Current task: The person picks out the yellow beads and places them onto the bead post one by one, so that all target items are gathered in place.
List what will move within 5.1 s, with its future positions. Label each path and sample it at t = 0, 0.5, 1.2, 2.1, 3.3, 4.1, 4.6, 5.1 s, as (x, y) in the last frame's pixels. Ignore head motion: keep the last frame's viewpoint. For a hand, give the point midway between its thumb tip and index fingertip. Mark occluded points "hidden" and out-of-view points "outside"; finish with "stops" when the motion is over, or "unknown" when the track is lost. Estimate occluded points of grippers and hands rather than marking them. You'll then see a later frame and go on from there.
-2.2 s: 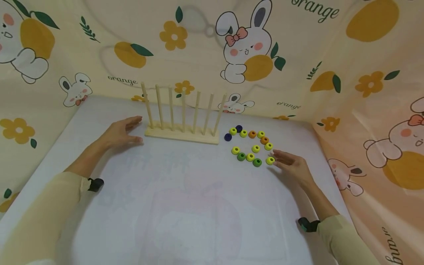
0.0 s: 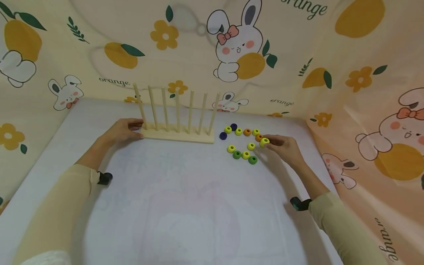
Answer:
yellow bead: (264, 142) (260, 125) (248, 110) (232, 95) (204, 80) (183, 75) (168, 73) (154, 73)
right hand: (267, 141) (263, 126) (251, 109) (236, 94) (207, 81) (186, 76) (172, 73) (157, 74)

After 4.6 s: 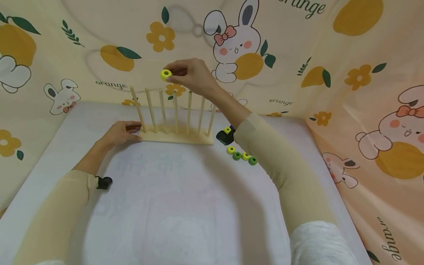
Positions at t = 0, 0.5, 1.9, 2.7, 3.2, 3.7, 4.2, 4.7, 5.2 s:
yellow bead: (166, 74) (151, 75) (131, 89) (145, 130) stops
right hand: (169, 75) (154, 76) (136, 90) (138, 86) (147, 77) (170, 76) (192, 77) (209, 80) (226, 87)

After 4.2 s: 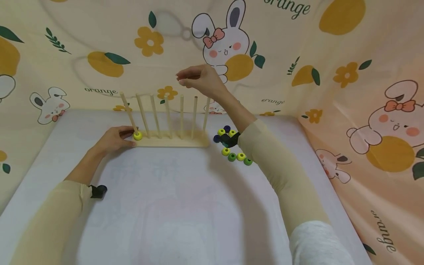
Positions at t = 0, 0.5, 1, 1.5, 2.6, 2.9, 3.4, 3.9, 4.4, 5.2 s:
right hand: (183, 80) (200, 82) (217, 88) (235, 99) (257, 122) (260, 130) (263, 137) (264, 140) stops

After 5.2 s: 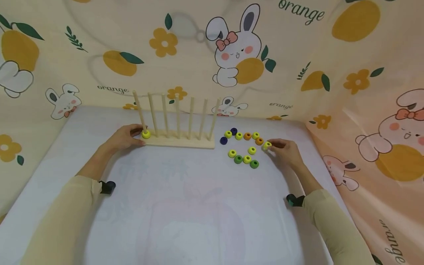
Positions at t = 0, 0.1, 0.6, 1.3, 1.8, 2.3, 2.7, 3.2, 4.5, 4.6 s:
yellow bead: (267, 146) (268, 144) (268, 134) (261, 123) (251, 113) (243, 103) (236, 96) (221, 88) (183, 81) (180, 80)
right hand: (272, 145) (272, 143) (271, 134) (264, 122) (256, 113) (247, 103) (240, 96) (225, 88) (187, 81) (184, 80)

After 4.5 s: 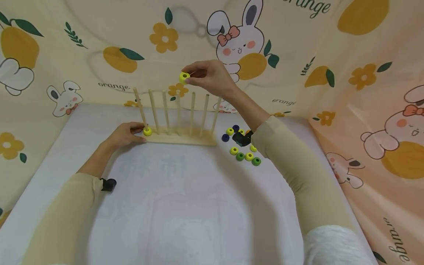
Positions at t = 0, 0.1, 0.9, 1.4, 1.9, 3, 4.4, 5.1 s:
yellow bead: (184, 77) (181, 77) (158, 78) (146, 80) (134, 84) (147, 129) stops
right hand: (188, 77) (185, 77) (162, 78) (149, 80) (138, 84) (140, 87) (193, 78) (221, 85)

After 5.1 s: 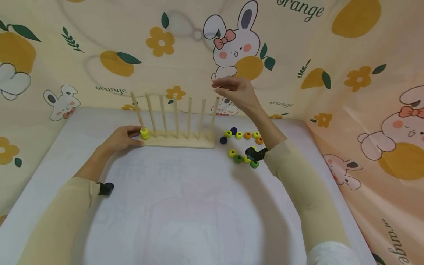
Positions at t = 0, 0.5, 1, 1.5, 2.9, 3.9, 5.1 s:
yellow bead: (256, 135) (256, 135) (256, 135) (256, 135) (256, 134) (260, 126) (251, 108)
right hand: (218, 88) (234, 97) (246, 109) (257, 120) (259, 133) (262, 125) (254, 109)

